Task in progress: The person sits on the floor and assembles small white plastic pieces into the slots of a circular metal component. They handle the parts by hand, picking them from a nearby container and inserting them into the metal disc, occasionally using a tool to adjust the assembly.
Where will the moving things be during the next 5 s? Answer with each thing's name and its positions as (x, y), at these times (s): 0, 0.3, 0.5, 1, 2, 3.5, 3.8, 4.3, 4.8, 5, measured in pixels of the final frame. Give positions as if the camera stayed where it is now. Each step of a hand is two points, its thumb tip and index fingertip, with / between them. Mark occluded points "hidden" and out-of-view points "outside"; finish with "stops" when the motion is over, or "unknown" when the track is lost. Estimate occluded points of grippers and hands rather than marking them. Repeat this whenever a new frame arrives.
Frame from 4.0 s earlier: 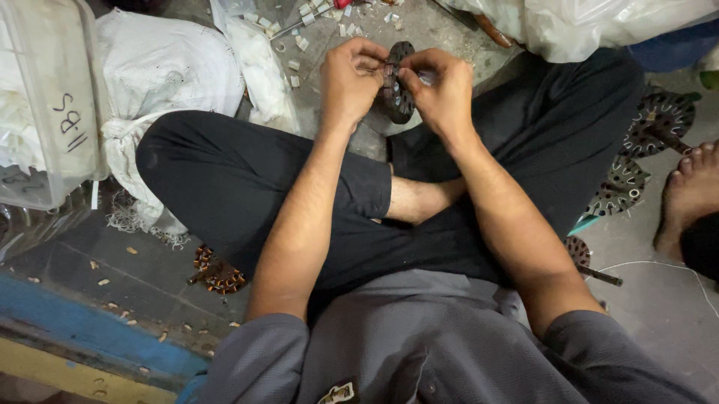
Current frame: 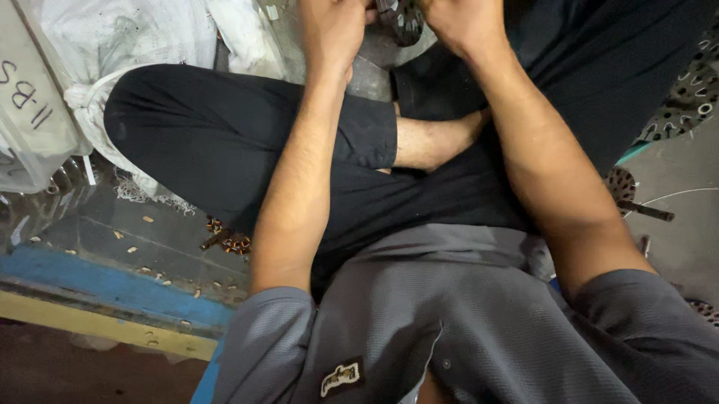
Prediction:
slotted metal stator disc with white inserts: (400, 17) (406, 17) (410, 23) (414, 36) (421, 35) (404, 5) (409, 5) (415, 6) (415, 25) (419, 20)
small white plastic piece: hidden hidden (452, 6) (458, 7) hidden hidden outside hidden hidden hidden
small white plastic piece: hidden hidden hidden hidden hidden hidden hidden (460, 18) (444, 28) (445, 19)
left hand: outside outside outside outside outside outside outside outside (411, 1)/outside outside

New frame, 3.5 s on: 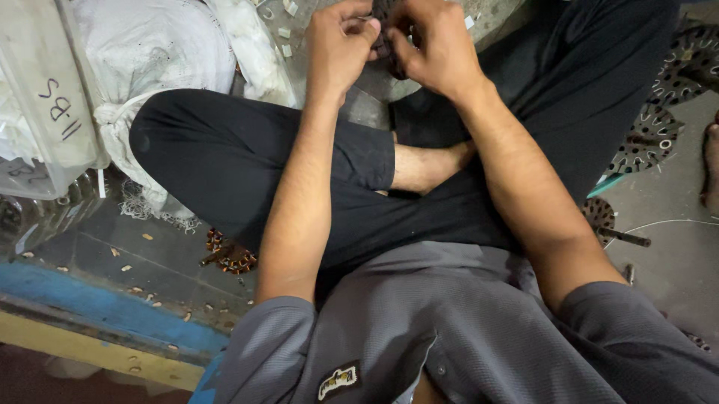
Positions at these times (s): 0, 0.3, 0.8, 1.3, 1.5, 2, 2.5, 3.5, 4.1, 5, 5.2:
slotted metal stator disc with white inserts: (389, 39) (393, 39) (399, 40) (399, 57) (402, 52) (404, 61) (402, 52) hidden (434, 47) (386, 42) (381, 50)
small white plastic piece: hidden hidden (440, 50) (427, 59) (427, 51) (427, 22) (430, 1) hidden hidden hidden (379, 46)
left hand: (376, 20)/(375, 6) (369, 34)/(370, 7) (363, 32)/(365, 18) (394, 36)/(402, 12) (394, 24)/(394, 15) (423, 18)/(425, 8) (415, 4)/(414, 7) (462, 52)/(468, 26) (437, 35)/(429, 18) (389, 45)/(385, 39) (354, 44)/(363, 30)
right hand: (398, 37)/(400, 24) (398, 34)/(399, 26) (445, 39)/(444, 21) (438, 56)/(444, 45) (437, 59)/(437, 48) (433, 30)/(433, 21) (434, 12)/(440, 8) (465, 38)/(469, 30) (459, 37)/(460, 34) (399, 52)/(399, 22) (386, 51)/(391, 40)

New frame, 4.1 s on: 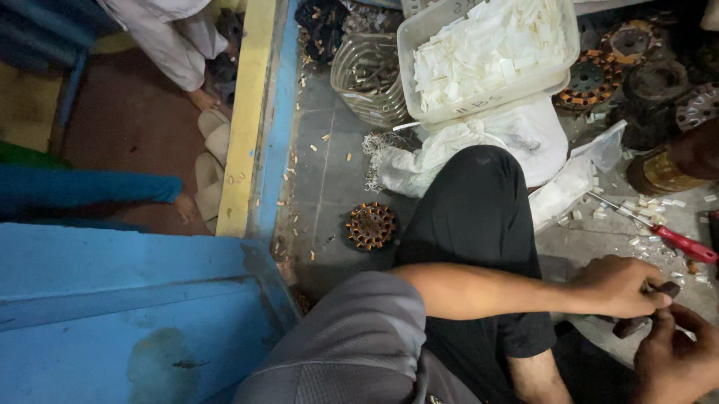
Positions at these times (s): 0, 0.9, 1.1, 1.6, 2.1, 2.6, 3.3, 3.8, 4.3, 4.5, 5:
slotted metal stator disc with white inserts: (646, 309) (636, 273) (627, 273) (631, 272) (648, 288) (651, 300) (656, 296) (631, 279) (624, 276) (624, 277) (637, 285)
small white plastic piece: hidden hidden hidden hidden (692, 278) (692, 295) (681, 290) hidden hidden hidden hidden
left hand: (663, 307)/(661, 292) (638, 277)/(636, 271) (614, 251)/(629, 252) (624, 249)/(653, 243) (689, 275)/(687, 269) (697, 292)/(697, 285) (680, 291)/(683, 283) (637, 265)/(627, 258) (609, 256)/(620, 256) (608, 262)/(618, 256) (624, 254)/(649, 250)
right hand: (664, 323)/(666, 322) (640, 288)/(663, 277) (632, 278)/(642, 277) (705, 287)/(664, 264) (711, 301)/(691, 288) (691, 299)/(699, 302) (666, 295)/(683, 291) (645, 283)/(655, 280) (631, 284)/(641, 279) (643, 290)/(649, 284) (666, 330)/(681, 339)

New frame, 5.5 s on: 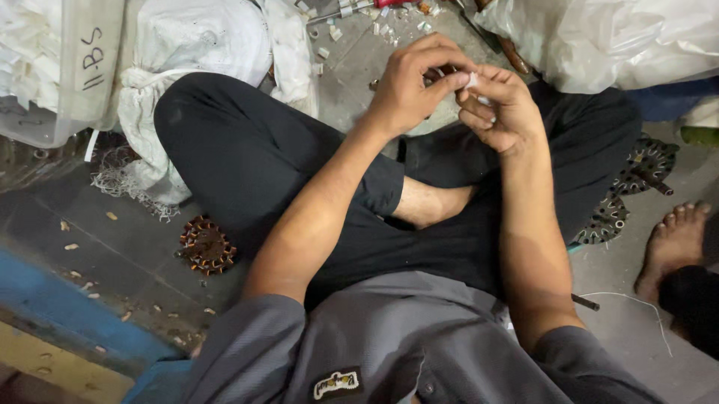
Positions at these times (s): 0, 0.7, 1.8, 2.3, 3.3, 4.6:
slotted metal stator disc with white inserts: (433, 81) (431, 101) (419, 78) (419, 82) (427, 84) (434, 105)
small white plastic piece: (472, 80) (457, 69) hidden hidden hidden hidden
left hand: (462, 75)/(467, 60) (451, 73)/(450, 68) (403, 66)/(404, 62) (402, 76)/(405, 61) (406, 65)/(418, 46) (458, 66)/(453, 61)
right hand: (477, 74)/(469, 78) (460, 72)/(466, 71) (424, 81)/(428, 68) (424, 82)/(427, 74) (458, 68)/(467, 61) (462, 67)/(471, 62)

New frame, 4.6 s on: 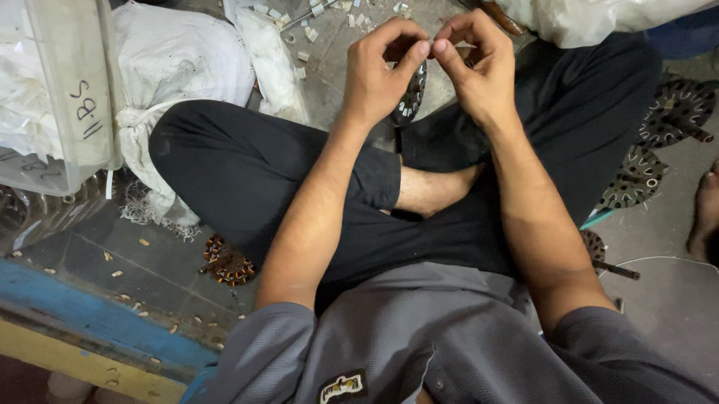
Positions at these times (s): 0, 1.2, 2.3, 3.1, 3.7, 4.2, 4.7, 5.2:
slotted metal stator disc with white inserts: (410, 88) (395, 74) (454, 82) (458, 87) (460, 92) (446, 102) (425, 87) (393, 64)
left hand: (429, 43)/(423, 38) (385, 45)/(379, 50) (442, 67)/(443, 50) (495, 78)/(502, 55) (483, 26)/(484, 3) (481, 49)/(475, 26) (464, 62)/(453, 53) (388, 35)/(380, 38)
right hand: (436, 43)/(445, 37) (399, 72)/(399, 61) (461, 82)/(463, 72) (481, 55)/(479, 53) (484, 59)/(486, 54) (473, 78)/(476, 70) (452, 63)/(459, 53) (399, 56)/(399, 44)

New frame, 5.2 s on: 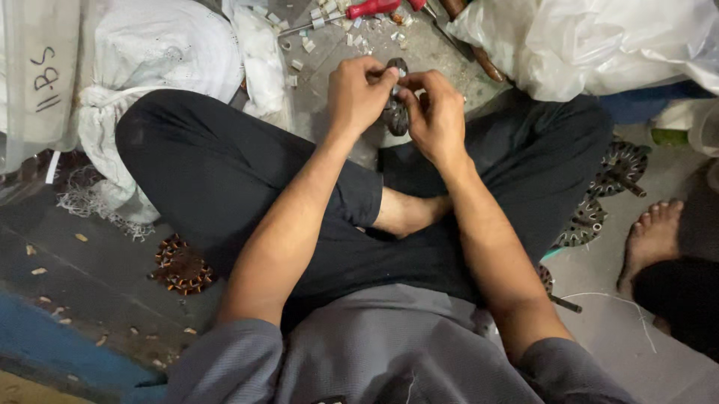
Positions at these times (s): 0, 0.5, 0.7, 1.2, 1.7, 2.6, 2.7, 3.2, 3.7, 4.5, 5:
slotted metal stator disc with white inserts: (395, 98) (396, 95) (398, 98) (379, 77) (557, 223) (573, 274) stops
brown slotted metal stator disc with shaft: (553, 287) (553, 287) (553, 287) (553, 287) (553, 287) (560, 300) (571, 308) (573, 317) (525, 146) (345, 40) (353, 33)
dark brass-edged stator disc with shaft: hidden hidden hidden (587, 374) (587, 374) (587, 374) (587, 374) (587, 374) (579, 325) (556, 187) (426, 60)
left hand: (394, 70)/(385, 71) (381, 78)/(386, 71) (384, 93)/(385, 76) (393, 89)/(399, 66) (417, 66)/(416, 55) (432, 98)/(433, 85) (450, 120)/(456, 103) (549, 290)/(538, 262) (485, 145)/(482, 137) (344, 39)/(321, 43) (401, 57)/(392, 35)
right hand: (404, 92)/(405, 82) (405, 99)/(410, 81) (404, 100)/(408, 91) (409, 102)/(435, 75) (665, 259)/(678, 243) (558, 299)/(552, 303) (572, 301)/(559, 307) (580, 293)/(552, 276) (563, 320)/(576, 334) (542, 228)/(576, 203) (425, 77)/(439, 54)

